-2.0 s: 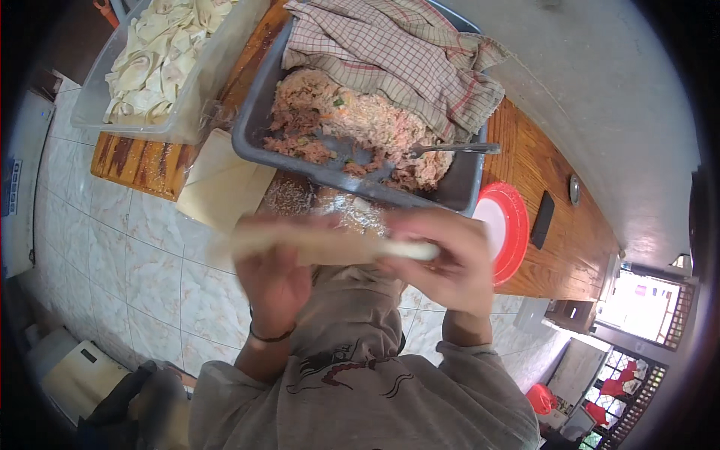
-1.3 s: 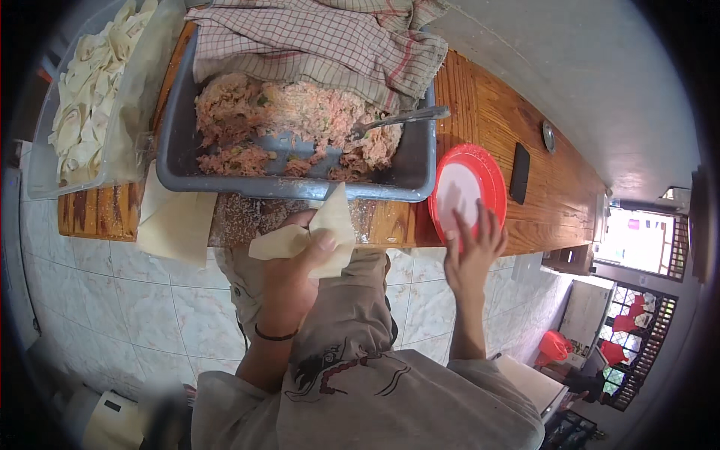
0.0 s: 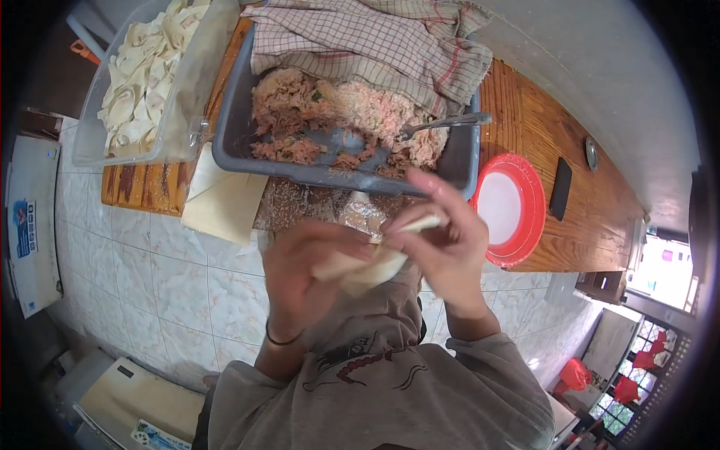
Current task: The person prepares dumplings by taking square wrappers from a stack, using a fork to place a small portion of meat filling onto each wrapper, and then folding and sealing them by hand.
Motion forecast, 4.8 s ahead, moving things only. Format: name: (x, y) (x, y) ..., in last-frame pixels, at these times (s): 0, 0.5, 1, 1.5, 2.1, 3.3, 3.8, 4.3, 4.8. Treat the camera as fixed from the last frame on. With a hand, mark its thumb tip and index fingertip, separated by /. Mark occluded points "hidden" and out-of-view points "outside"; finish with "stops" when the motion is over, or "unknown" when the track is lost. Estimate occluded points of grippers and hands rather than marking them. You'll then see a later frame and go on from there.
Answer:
metal fork: (443, 123) (443, 123) (467, 113) (486, 105) (466, 108) (383, 166) (411, 168) (360, 228) (436, 220)
folded dumpling wrapper with filling: (377, 259) (362, 266) hidden hidden hidden hidden hidden hidden hidden
square dumpling wrapper: (224, 197) (224, 197) (224, 197) (224, 197) (219, 184) (269, 211) (270, 220) (256, 222) (275, 253)
left hand: (348, 256)/(352, 236) (363, 272)/(365, 231) (200, 206)/(135, 149) (270, 208)/(242, 173) (241, 193)/(230, 179) (227, 206)/(264, 166) (240, 219)/(293, 165) (245, 238)/(264, 180) (359, 252)/(339, 173)
right hand: (391, 240)/(407, 168) (373, 295)/(363, 265) (449, 139)/(454, 123) (455, 128)/(457, 127) (455, 110)/(463, 113) (351, 215)/(373, 160) (414, 187)/(412, 150) (380, 246)/(356, 226) (400, 247)/(384, 231)

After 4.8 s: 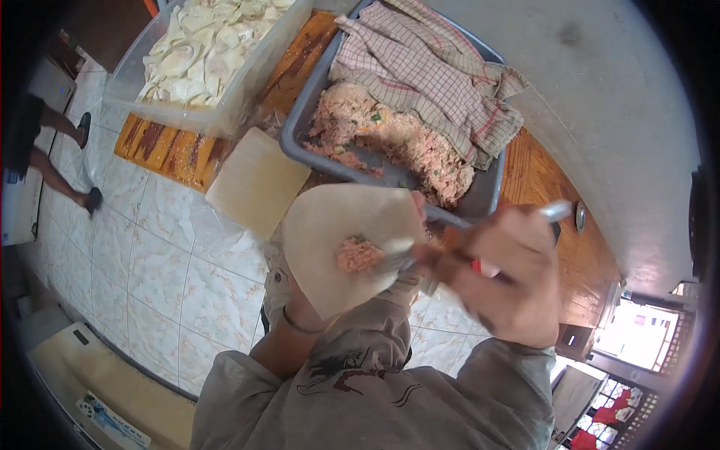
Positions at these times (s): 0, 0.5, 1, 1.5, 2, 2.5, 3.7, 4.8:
metal fork: (461, 245) (407, 215) (432, 220) (442, 166) stops
square dumpling wrapper: (349, 245) (325, 253) (330, 255) (412, 248) (377, 253) (395, 247) (419, 258) (380, 262)
left hand: (400, 261)/(389, 191) (380, 230)/(376, 194) (326, 218)/(368, 203) (367, 209)/(444, 215) (318, 221)/(387, 195) (302, 231)/(375, 203) (370, 257)/(371, 227) (343, 251)/(358, 241)
right hand: (439, 260)/(433, 245) (424, 232)/(407, 224) (384, 229)/(394, 162) (475, 269)/(486, 259) (416, 286)/(417, 207) (421, 214)/(439, 151) (430, 268)/(467, 212) (394, 258)/(379, 245)

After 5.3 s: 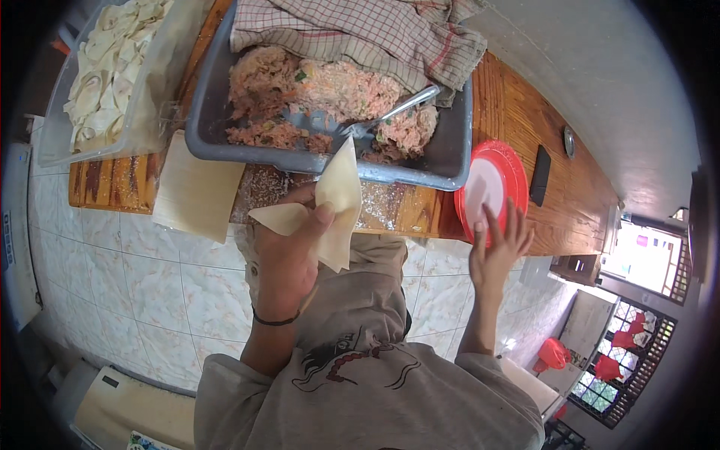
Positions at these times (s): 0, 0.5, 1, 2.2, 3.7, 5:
metal fork: (389, 114) (389, 114) (389, 114) (400, 111) (482, 123) (426, 122)
square dumpling wrapper: (326, 211) (309, 206) (342, 221) hidden hidden hidden
square dumpling wrapper: (196, 189) (196, 189) (196, 189) (196, 189) (196, 189) (197, 174)
left hand: (329, 209)/(326, 184) (316, 204)/(322, 177) (336, 214)/(333, 177) (140, 226)/(68, 170) (229, 193)/(230, 184) (221, 182)/(223, 175)
right hand: (478, 223)/(485, 207) (360, 194)/(371, 120) (376, 226)/(380, 147) (431, 99)/(425, 88) (487, 139)/(482, 122) (427, 133)/(425, 124)

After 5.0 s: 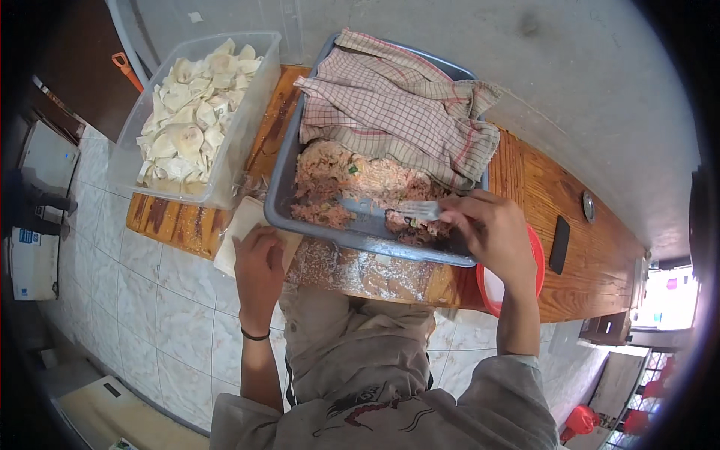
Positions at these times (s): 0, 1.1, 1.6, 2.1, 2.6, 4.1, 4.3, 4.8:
metal fork: (446, 213) (284, 273) (294, 266) (291, 270) (289, 248) (339, 244) (364, 229) (491, 219)
square dumpling wrapper: (257, 238) (256, 246) (261, 247) (248, 265) (259, 246) (308, 296) (307, 292) (265, 314)
left hand: (277, 249)/(278, 244) (255, 236)/(261, 231) (233, 233)/(239, 228) (200, 278)/(205, 263) (274, 274)/(257, 243) (270, 285)/(293, 259) (262, 276)/(301, 245) (216, 292)/(253, 255)
right hand: (447, 221)/(446, 213) (280, 282)/(267, 256) (304, 269)/(296, 233) (299, 275)/(291, 233) (290, 259)/(286, 218) (335, 257)/(344, 249) (380, 229)/(369, 207) (495, 207)/(499, 203)

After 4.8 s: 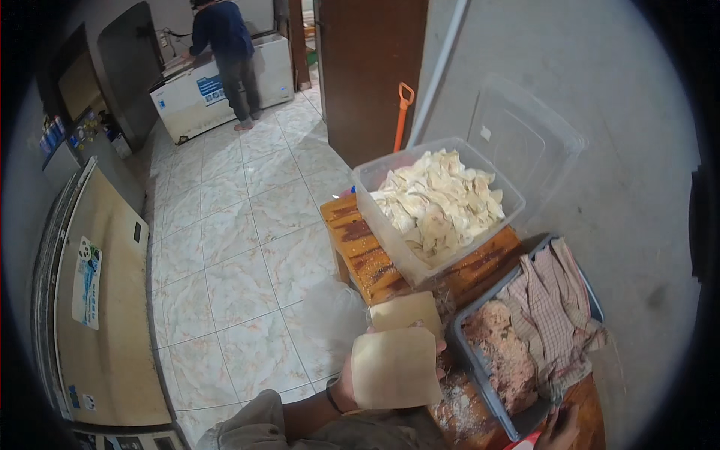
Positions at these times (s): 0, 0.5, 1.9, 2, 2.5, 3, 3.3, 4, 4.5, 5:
metal fork: (551, 414) (556, 381) (548, 364) (555, 364) (521, 374) (473, 405) (474, 395) (534, 362) (524, 351) (518, 397)
square dumpling wrapper: (395, 368) (370, 373) (380, 377) (381, 375) (402, 357) (425, 368) (432, 369) (371, 360) (375, 362) (425, 359)
left hand: (373, 325)/(425, 330) (353, 336)/(397, 333) (354, 336)/(411, 342) (356, 331)/(414, 342) (371, 313)/(434, 311) (400, 326)/(457, 323) (413, 331)/(465, 335) (353, 322)/(395, 318) (348, 322)/(399, 321) (403, 317)/(461, 322)
right hand: (558, 408)/(561, 409) (542, 377)/(549, 377) (521, 366)/(526, 364) (530, 359)/(533, 360) (527, 391)/(529, 372) (481, 426)/(481, 402) (490, 411)/(489, 394) (527, 365)/(527, 361) (517, 362)/(517, 351) (520, 405)/(526, 392)

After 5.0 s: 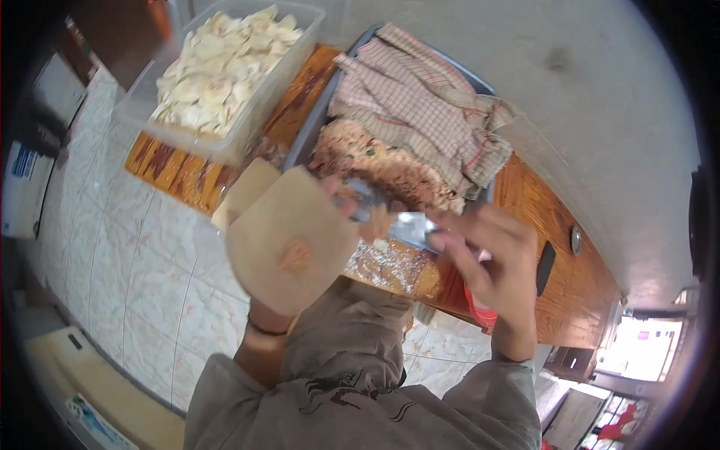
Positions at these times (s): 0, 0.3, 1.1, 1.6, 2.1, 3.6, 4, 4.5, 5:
metal fork: (433, 228) (411, 257) (429, 153) stops
square dumpling wrapper: (290, 241) (309, 247) (301, 294) (379, 292) (392, 293) (332, 280) (358, 243) (395, 281) (335, 262)
left hand: (234, 212)/(301, 174) (253, 220)/(318, 183) (235, 242)/(311, 216) (338, 240)/(408, 236) (331, 241)/(427, 243) (282, 240)/(357, 214) (366, 257)/(356, 215) (356, 292)/(361, 260) (342, 259)/(338, 239)
right hand: (441, 239)/(437, 219) (408, 280)/(397, 259) (404, 160)/(409, 162) (516, 253)/(539, 231) (463, 315)/(475, 270) (359, 342)/(344, 329) (429, 245)/(427, 234) (430, 268)/(470, 210) (377, 296)/(364, 266)

